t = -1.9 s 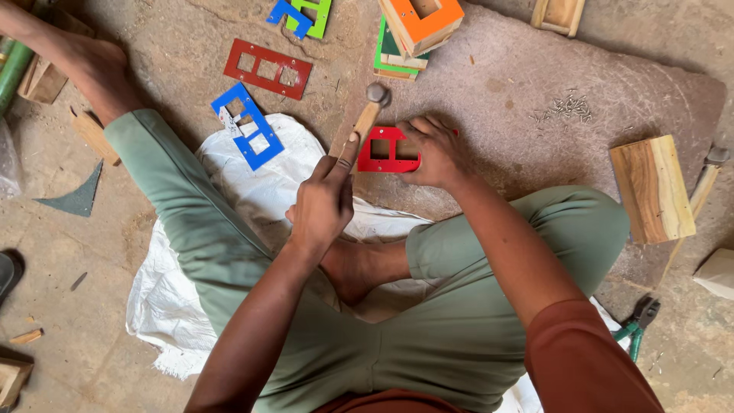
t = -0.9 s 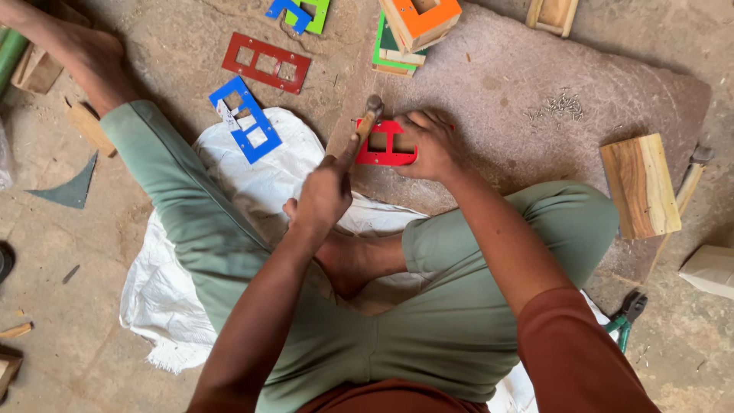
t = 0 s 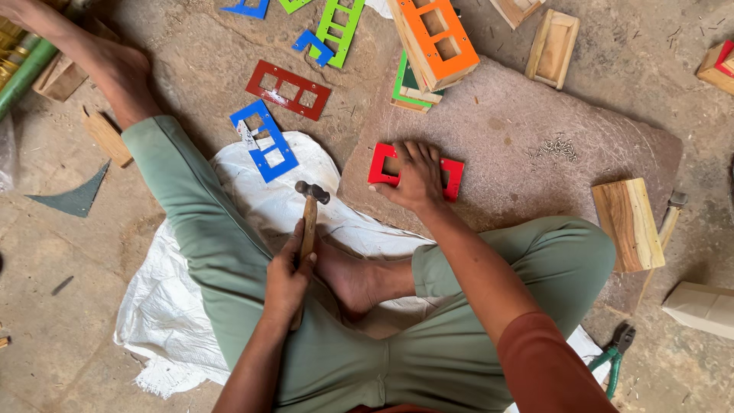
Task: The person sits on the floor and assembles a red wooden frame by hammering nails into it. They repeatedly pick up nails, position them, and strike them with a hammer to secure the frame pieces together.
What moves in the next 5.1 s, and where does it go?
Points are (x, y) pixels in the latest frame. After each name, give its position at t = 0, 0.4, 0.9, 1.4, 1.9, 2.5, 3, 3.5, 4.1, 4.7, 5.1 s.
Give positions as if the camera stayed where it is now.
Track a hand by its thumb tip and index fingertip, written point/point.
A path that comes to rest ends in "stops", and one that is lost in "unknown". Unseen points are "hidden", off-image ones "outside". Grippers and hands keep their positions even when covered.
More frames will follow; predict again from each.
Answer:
ball-peen hammer with wooden handle: (307, 232) (309, 234) (309, 222) (333, 206) (338, 175) (332, 196) (340, 199) (339, 201) (368, 164) (365, 159) (365, 159)
left hand: (311, 257)/(298, 218) (312, 256)/(298, 219) (310, 248)/(299, 208) (329, 236)/(328, 195) (334, 207)/(334, 165) (330, 224)/(327, 182) (333, 229)/(342, 190) (331, 230)/(341, 190) (355, 195)/(373, 153) (358, 179)/(373, 135) (354, 187)/(369, 142)

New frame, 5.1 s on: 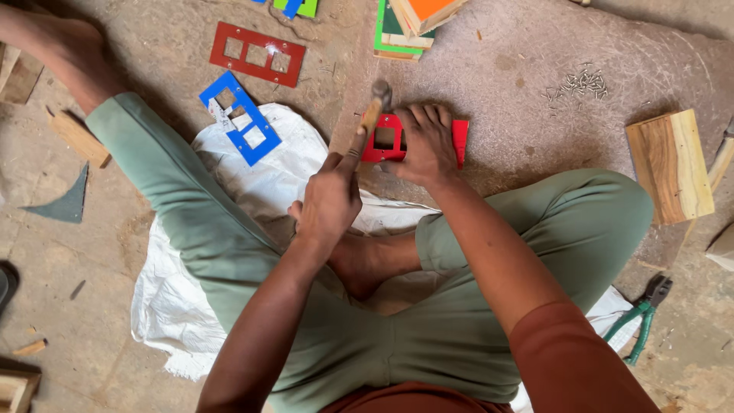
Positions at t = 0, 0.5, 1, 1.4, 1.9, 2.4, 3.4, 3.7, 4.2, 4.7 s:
ball-peen hammer with wooden handle: (357, 143) (289, 217) (304, 212) (305, 215) (304, 217) (322, 193) (345, 161) (340, 166) (274, 200) (269, 196)
wooden frame with bright red faceplate: (414, 140) (417, 149) (419, 143) (417, 147) (422, 160) (423, 141) (421, 141) (418, 149) (417, 167) (421, 171)
left hand: (348, 177)/(360, 123) (290, 250)/(268, 210) (304, 243)/(284, 202) (307, 241)/(288, 203) (306, 248)/(287, 210) (320, 239)/(305, 192) (328, 211)/(344, 158) (325, 214)/(339, 161) (285, 231)/(258, 191) (375, 195)/(377, 148)
right hand: (383, 167)/(398, 109) (386, 175)/(398, 116) (383, 170)/(402, 116) (378, 170)/(402, 112) (394, 169)/(399, 139) (377, 162)/(398, 100) (377, 153)/(397, 100) (377, 157)/(393, 104) (397, 184)/(393, 142) (398, 174)/(395, 151)

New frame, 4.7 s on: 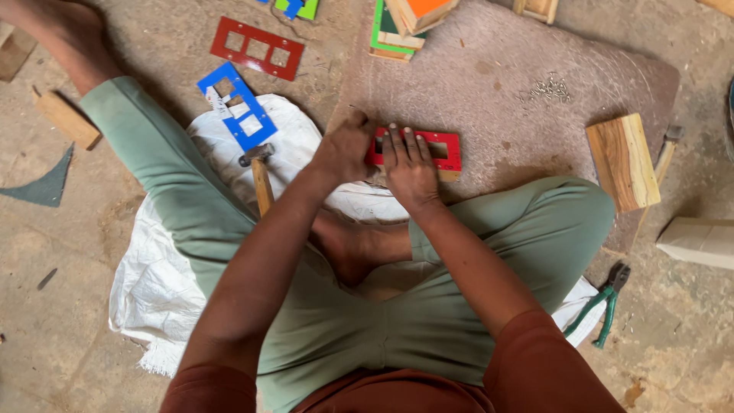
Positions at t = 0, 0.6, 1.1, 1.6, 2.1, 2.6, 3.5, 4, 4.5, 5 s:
ball-peen hammer with wooden handle: (263, 193) (263, 193) (263, 193) (263, 193) (263, 193) (272, 191) (324, 210) (348, 154) (350, 146) (341, 163)
wooden frame with bright red faceplate: (414, 153) (406, 152) (406, 141) (405, 144) (406, 141) (405, 140) (406, 142) (407, 144) (411, 139) (412, 141)
left hand: (373, 173)/(374, 130) (366, 173)/(372, 120) (367, 168)/(374, 116) (359, 162)/(365, 113) (356, 157)/(362, 121) (296, 192)/(263, 163) (332, 209)/(326, 198) (340, 177)/(349, 130) (345, 169)/(352, 124) (348, 176)/(331, 140)
right hand: (393, 157)/(390, 135) (382, 177)/(394, 125) (404, 166)/(410, 118) (403, 167)/(413, 118) (400, 166)/(413, 117) (396, 164)/(414, 113) (377, 159)/(400, 113) (366, 163)/(402, 114) stops

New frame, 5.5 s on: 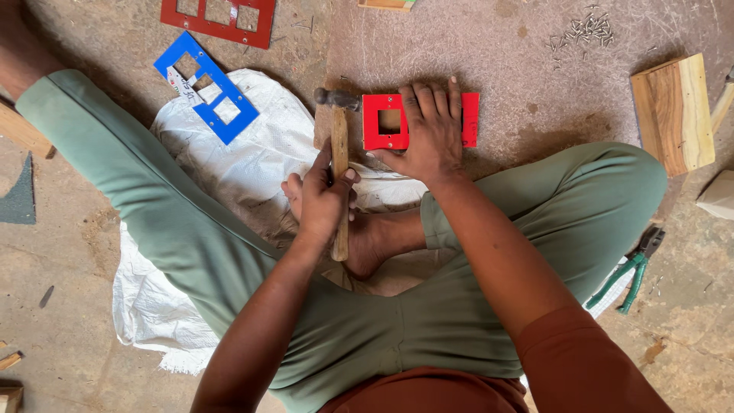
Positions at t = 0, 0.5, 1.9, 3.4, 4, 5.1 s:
ball-peen hammer with wooden handle: (339, 158) (362, 146) (279, 151) (319, 161) (327, 161) (341, 130)
wooden frame with bright red faceplate: (420, 122) (420, 124) (424, 121) (428, 112) (422, 103) (422, 100)
left hand: (347, 170)/(318, 131) (351, 178)/(373, 123) (384, 158)/(383, 103) (319, 206)/(306, 150) (330, 198)/(323, 144) (338, 180)/(337, 123)
right hand: (375, 154)/(408, 86) (377, 157)/(406, 88) (399, 151)/(405, 94) (389, 92)/(407, 88) (383, 72)/(397, 85) (387, 69)/(397, 85)

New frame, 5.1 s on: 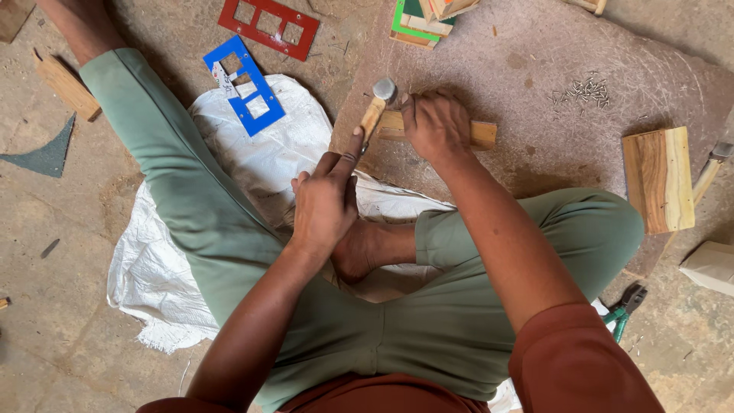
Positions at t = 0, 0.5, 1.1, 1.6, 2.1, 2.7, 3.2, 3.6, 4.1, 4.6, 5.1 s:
ball-peen hammer with wooden handle: (359, 140) (306, 161) (282, 149) (272, 160) stops
wooden frame with bright red faceplate: (436, 130) (435, 148) (438, 167) (432, 156) (430, 153) (433, 149) (435, 150) (437, 146) (440, 151) (440, 149) (436, 146)
left hand: (348, 183)/(357, 132) (307, 200)/(300, 150) (304, 189)/(272, 142) (374, 165)/(385, 113) (371, 165)/(383, 123) (381, 163)/(386, 116) (387, 169)/(389, 116) (385, 165)/(387, 112) stops
right hand: (409, 97)/(416, 113) (399, 128)/(415, 130) (388, 186)/(422, 136) (420, 182)/(439, 127) (425, 180)/(439, 124) (542, 105)/(538, 86) (572, 116)/(574, 110) (574, 105)/(577, 102) (500, 158)/(502, 151) (419, 164)/(411, 159) (413, 166)/(414, 156)

